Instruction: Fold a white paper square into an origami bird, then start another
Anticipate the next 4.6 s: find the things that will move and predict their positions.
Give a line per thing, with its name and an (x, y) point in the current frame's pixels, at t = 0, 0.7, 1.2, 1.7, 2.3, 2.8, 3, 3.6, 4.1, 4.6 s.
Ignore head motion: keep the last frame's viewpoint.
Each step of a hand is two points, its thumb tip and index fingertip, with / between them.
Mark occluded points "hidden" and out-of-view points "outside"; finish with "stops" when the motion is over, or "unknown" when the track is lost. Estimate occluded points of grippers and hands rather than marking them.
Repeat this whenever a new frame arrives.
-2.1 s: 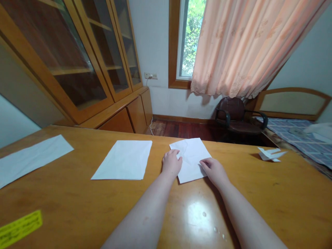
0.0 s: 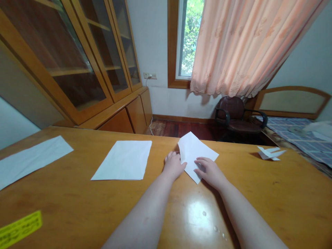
white paper square being folded: (195, 155) (196, 156) (200, 157) (200, 156) (203, 161) (201, 157) stops
left hand: (186, 163)/(183, 156) (184, 160)/(185, 155) (187, 161)/(190, 158) (187, 162)/(189, 160) (188, 166)/(194, 160) (188, 167)/(192, 157) (188, 170)/(191, 156) (195, 181)/(193, 158) (192, 171)/(191, 157) (190, 169)/(194, 163)
right hand: (196, 169)/(194, 162) (195, 171)/(193, 165) (195, 171)/(193, 161) (194, 172)/(191, 161) (200, 166)/(196, 160) (195, 168)/(193, 160) (197, 167)/(194, 162) (202, 161)/(200, 165) (204, 159)/(202, 164) (203, 161)/(200, 159)

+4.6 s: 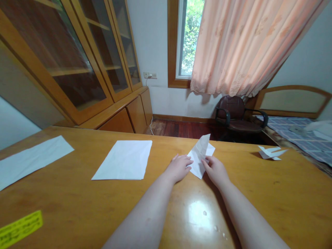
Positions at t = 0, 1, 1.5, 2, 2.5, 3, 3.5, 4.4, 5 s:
left hand: (191, 169)/(195, 162) (192, 169)/(194, 160) (192, 170)/(195, 161) (193, 170)/(192, 158) (194, 166)/(190, 159) (191, 168)/(189, 159) (193, 162)/(192, 159) (196, 176)/(199, 169) (195, 173)/(199, 169)
right hand: (203, 160)/(201, 159) (197, 169)/(193, 156) (199, 166)/(196, 157) (196, 169)/(192, 163) (196, 171)/(191, 166) (194, 175)/(192, 163) (196, 172)/(193, 161) (201, 163)/(198, 162) (202, 161)/(196, 161)

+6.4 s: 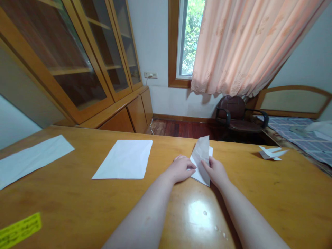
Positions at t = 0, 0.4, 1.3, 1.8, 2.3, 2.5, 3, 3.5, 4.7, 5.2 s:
left hand: (195, 171)/(197, 169) (193, 172)/(196, 162) (193, 173)/(196, 164) (194, 173)/(194, 160) (196, 168)/(192, 154) (192, 168)/(192, 154) (187, 161)/(186, 153) (185, 161)/(186, 154) (187, 168)/(193, 156) (187, 168)/(193, 157)
right hand: (202, 161)/(201, 160) (201, 163)/(197, 159) (201, 162)/(198, 162) (198, 164)/(193, 161) (197, 169)/(191, 164) (197, 169)/(190, 164) (199, 174)/(190, 162) (201, 174)/(191, 161) (196, 168)/(193, 161) (196, 168)/(192, 160)

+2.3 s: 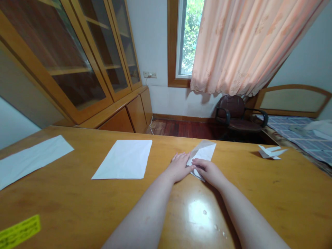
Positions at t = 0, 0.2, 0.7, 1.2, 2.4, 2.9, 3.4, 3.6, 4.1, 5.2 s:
left hand: (195, 167)/(191, 153) (191, 167)/(191, 154) (186, 161)/(186, 153) (185, 161)/(185, 153) (187, 168)/(192, 156) stops
right hand: (196, 168)/(191, 164) (196, 168)/(190, 164) (198, 173)/(190, 162) (200, 173)/(191, 161) (196, 168)/(193, 161) (195, 167)/(192, 160) (196, 168)/(192, 159) (196, 168)/(192, 159) (197, 168)/(192, 159) (203, 161)/(195, 166)

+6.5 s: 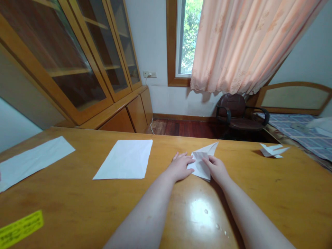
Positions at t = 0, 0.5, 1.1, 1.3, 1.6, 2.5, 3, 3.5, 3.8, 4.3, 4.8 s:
left hand: (194, 172)/(197, 161) (194, 171)/(194, 158) (194, 172)/(194, 153) stops
right hand: (202, 158)/(199, 159) (200, 162)/(195, 158) (198, 164)/(194, 159) (198, 164)/(194, 159) (198, 164)/(194, 159) (197, 164)/(195, 159) (197, 164)/(194, 159) (197, 165)/(194, 158) (197, 166)/(193, 159) (197, 168)/(192, 164) (199, 167)/(196, 166)

